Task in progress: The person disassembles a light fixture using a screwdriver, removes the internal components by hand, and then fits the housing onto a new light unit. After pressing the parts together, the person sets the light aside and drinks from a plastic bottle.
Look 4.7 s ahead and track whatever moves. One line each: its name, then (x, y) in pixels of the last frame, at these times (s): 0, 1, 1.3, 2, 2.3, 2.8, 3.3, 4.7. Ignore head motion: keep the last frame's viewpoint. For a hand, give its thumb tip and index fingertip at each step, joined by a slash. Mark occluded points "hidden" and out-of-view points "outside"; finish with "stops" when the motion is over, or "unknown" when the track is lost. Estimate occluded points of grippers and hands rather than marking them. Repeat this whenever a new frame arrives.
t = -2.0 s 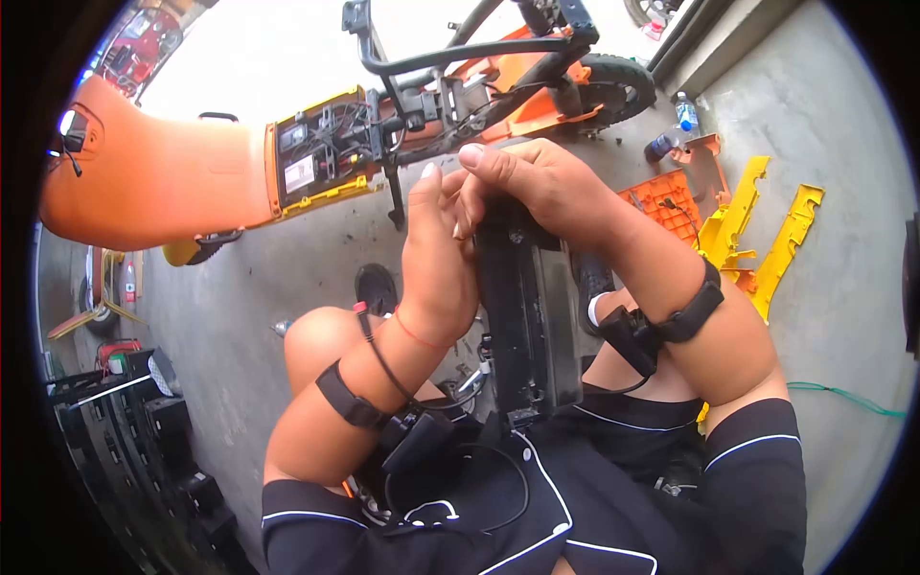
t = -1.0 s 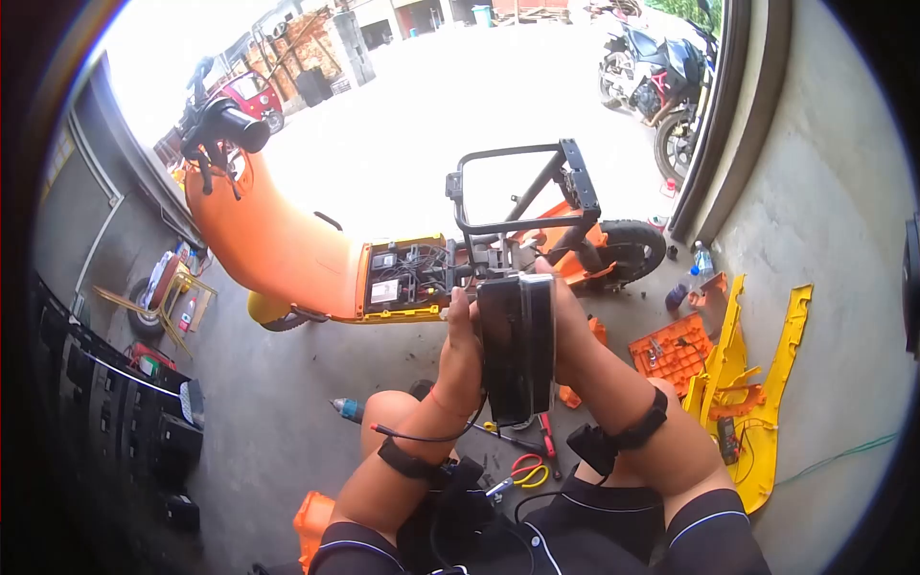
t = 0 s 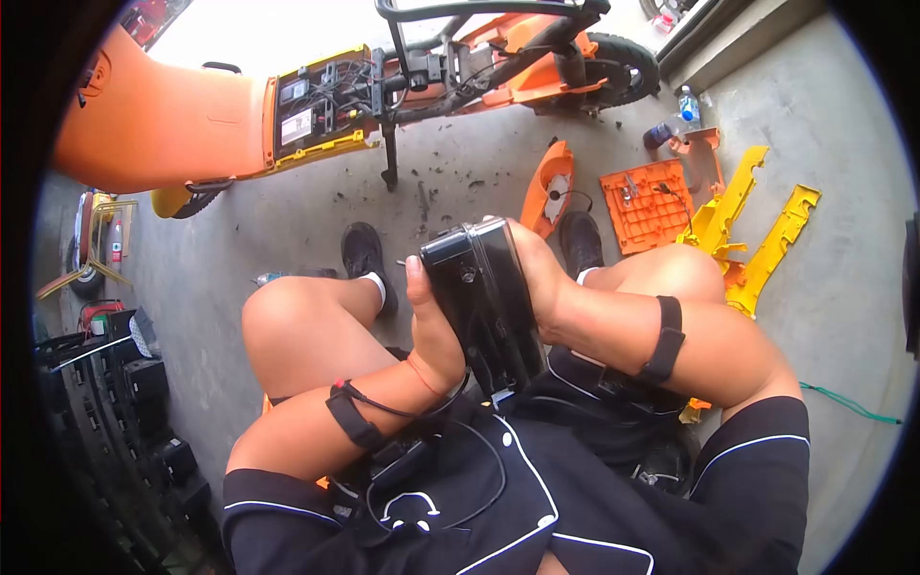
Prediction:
black rectangular light unit with clear lens and cable: (483, 302) (469, 224) (476, 207) (364, 160) (411, 131) (503, 218) (504, 236) (491, 386)
left hand: (399, 257)/(486, 243) (393, 150)/(471, 150) (366, 129)/(465, 122) (269, 135)/(342, 77) (324, 96)/(402, 66) (493, 290)/(462, 138) (523, 287)/(471, 193) (453, 260)/(491, 283)
right hand: (491, 216)/(452, 247) (474, 135)/(430, 161) (486, 91)/(435, 117) (457, 330)/(452, 114) (439, 260)/(516, 78) (531, 286)/(516, 141) (546, 251)/(509, 135) (493, 286)/(482, 303)

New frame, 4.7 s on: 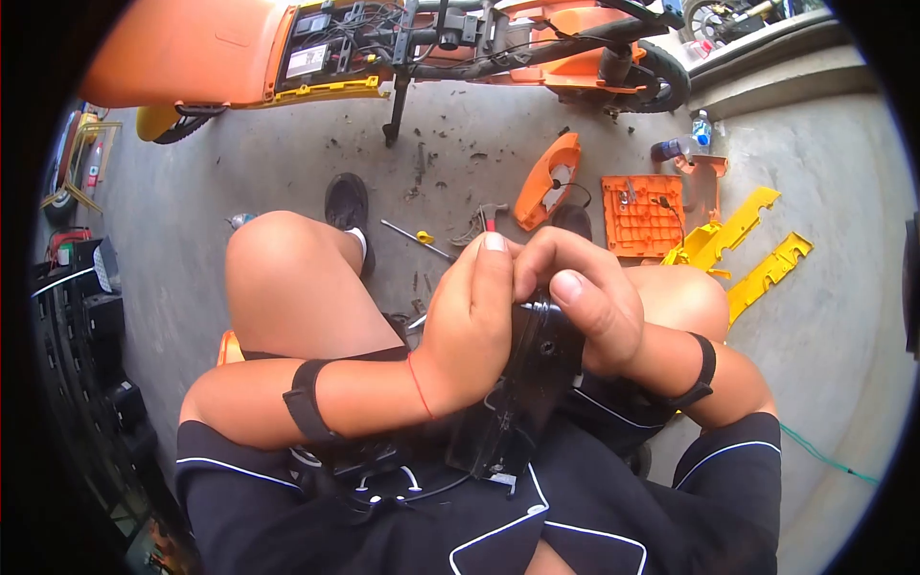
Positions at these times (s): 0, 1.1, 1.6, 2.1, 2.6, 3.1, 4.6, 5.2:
black rectangular light unit with clear lens and cable: (520, 385) (504, 311) (549, 265) (514, 299) (499, 355) (500, 319) (482, 236) (458, 151)
left hand: (496, 238)/(525, 270) (490, 173)/(500, 189) (515, 123)/(581, 171) (461, 181)/(549, 214) (453, 304)/(483, 312) (443, 281)/(488, 303) (428, 122)/(438, 101) (418, 147)/(361, 94)
right hand: (554, 279)/(525, 293) (531, 180)/(504, 200) (620, 96)/(564, 106) (574, 372)/(578, 270) (536, 404)/(518, 367) (522, 394)/(524, 376) (515, 172)/(478, 172) (450, 250)/(503, 123)

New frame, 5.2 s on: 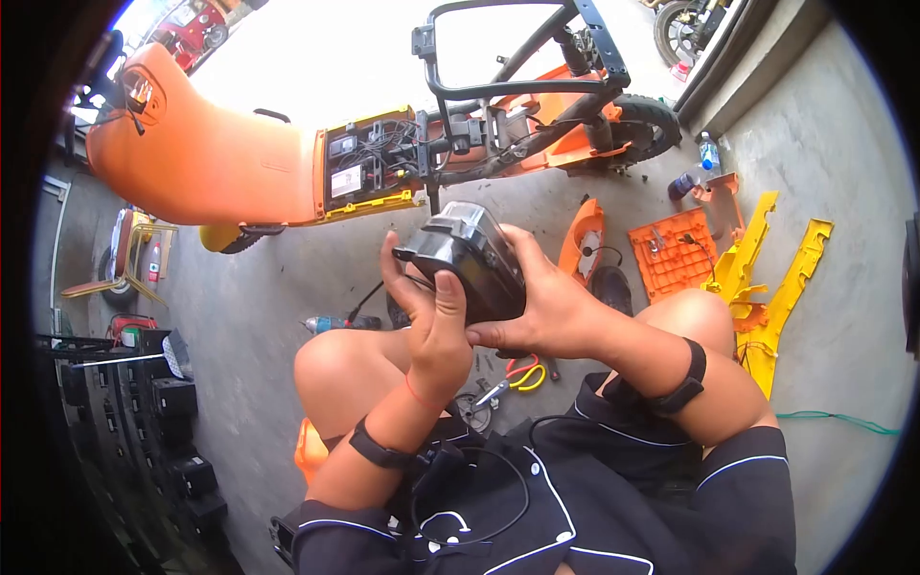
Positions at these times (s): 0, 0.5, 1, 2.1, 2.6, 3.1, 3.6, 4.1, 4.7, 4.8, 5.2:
black rectangular light unit with clear lens and cable: (467, 263) (546, 246) (510, 323) (527, 347) (478, 252) (516, 288) (513, 336) (515, 294) (507, 263) (508, 263) (495, 264)
left hand: (437, 269)/(395, 232) (491, 328)/(449, 259) (517, 373)/(490, 271) (536, 388)/(519, 299) (527, 333)/(402, 278) (444, 279)/(499, 259) (476, 320)/(520, 314) (491, 289)/(528, 287) (469, 258)/(512, 253) (469, 259)/(511, 253) (440, 232)/(475, 231)
right hand: (473, 332)/(499, 231) (562, 279)/(573, 206) (534, 364)/(519, 264) (549, 382)/(543, 291) (566, 301)/(549, 249) (542, 290)/(530, 283) (526, 301)/(510, 321) (525, 262)/(515, 285) (524, 229)/(502, 251) (521, 227)/(501, 252) (505, 224)/(501, 251)

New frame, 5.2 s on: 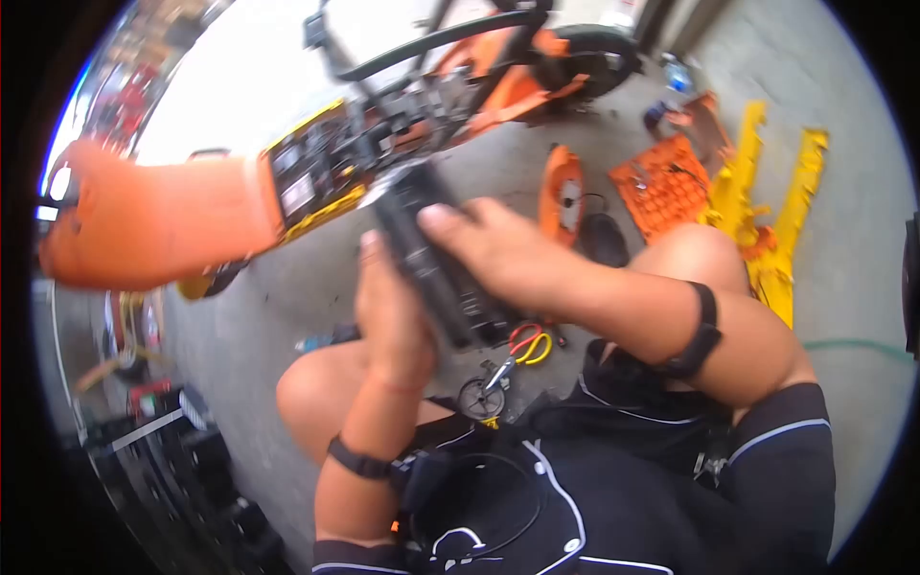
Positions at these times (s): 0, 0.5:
left hand: (366, 236)/(413, 221) (375, 251)/(397, 207)
right hand: (429, 210)/(444, 238) (408, 239)/(408, 221)

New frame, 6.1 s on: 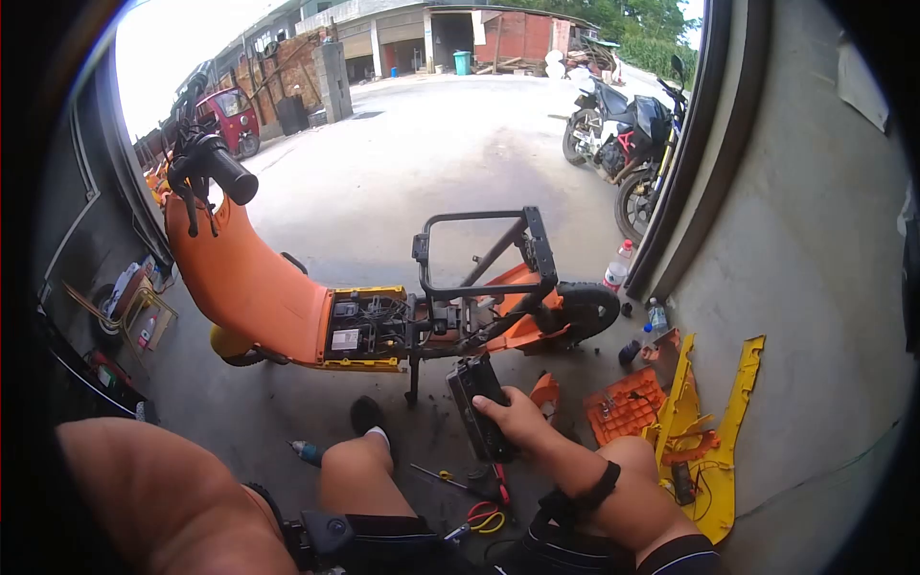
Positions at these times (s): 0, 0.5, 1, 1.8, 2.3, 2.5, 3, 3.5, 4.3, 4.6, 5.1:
black rectangular light unit with clear lens and cable: (483, 408) (488, 411) (524, 399) (483, 390) (461, 391) (456, 392) (438, 386) (425, 381) (435, 401) (427, 402) (435, 400)
right hand: (478, 393)/(485, 395) (485, 399)/(489, 402) (525, 383)/(523, 386) (495, 384)/(489, 383) (490, 396)/(478, 383) (475, 436)/(477, 388) (502, 424)/(498, 410) (526, 419)/(509, 402) (500, 437)/(501, 430) (474, 401)/(473, 402) (492, 373)/(487, 365)

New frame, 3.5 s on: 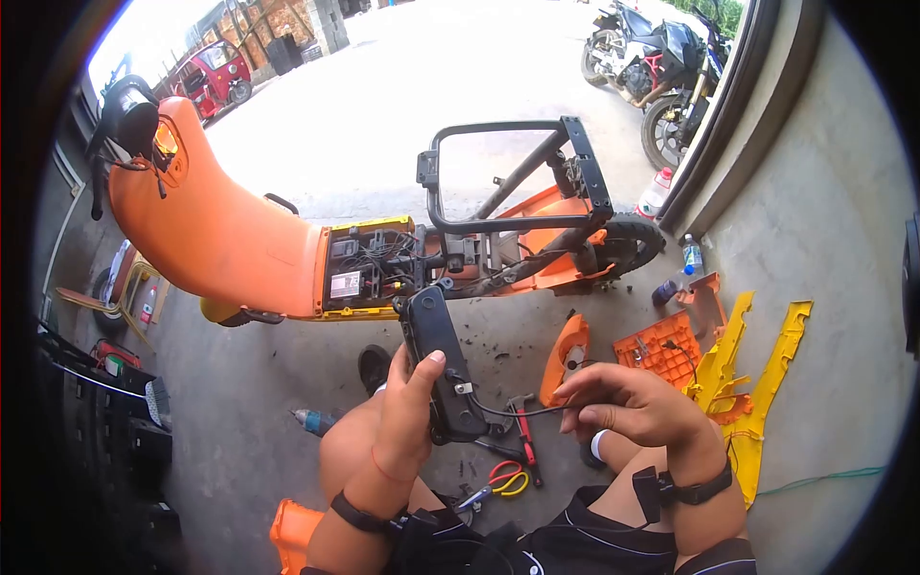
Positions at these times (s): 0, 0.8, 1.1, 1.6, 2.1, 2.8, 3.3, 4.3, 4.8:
black rectangular light unit with clear lens and cable: (441, 364) (458, 399) (447, 405) (457, 395) (472, 393) (488, 394) (496, 353) hidden hidden
left hand: (441, 354)/(443, 340) (462, 399)/(472, 338) (454, 405)/(463, 341) (467, 396)/(453, 344) (476, 366)/(457, 357) (499, 376)/(457, 358) (513, 372)/(460, 350) unknown
right hand: (584, 419)/(561, 394) (559, 468)/(558, 453) (520, 418)/(517, 413) (540, 357)/(530, 340) (572, 335)/(575, 327) (587, 337)/(583, 332) (569, 347)/(562, 343) unknown

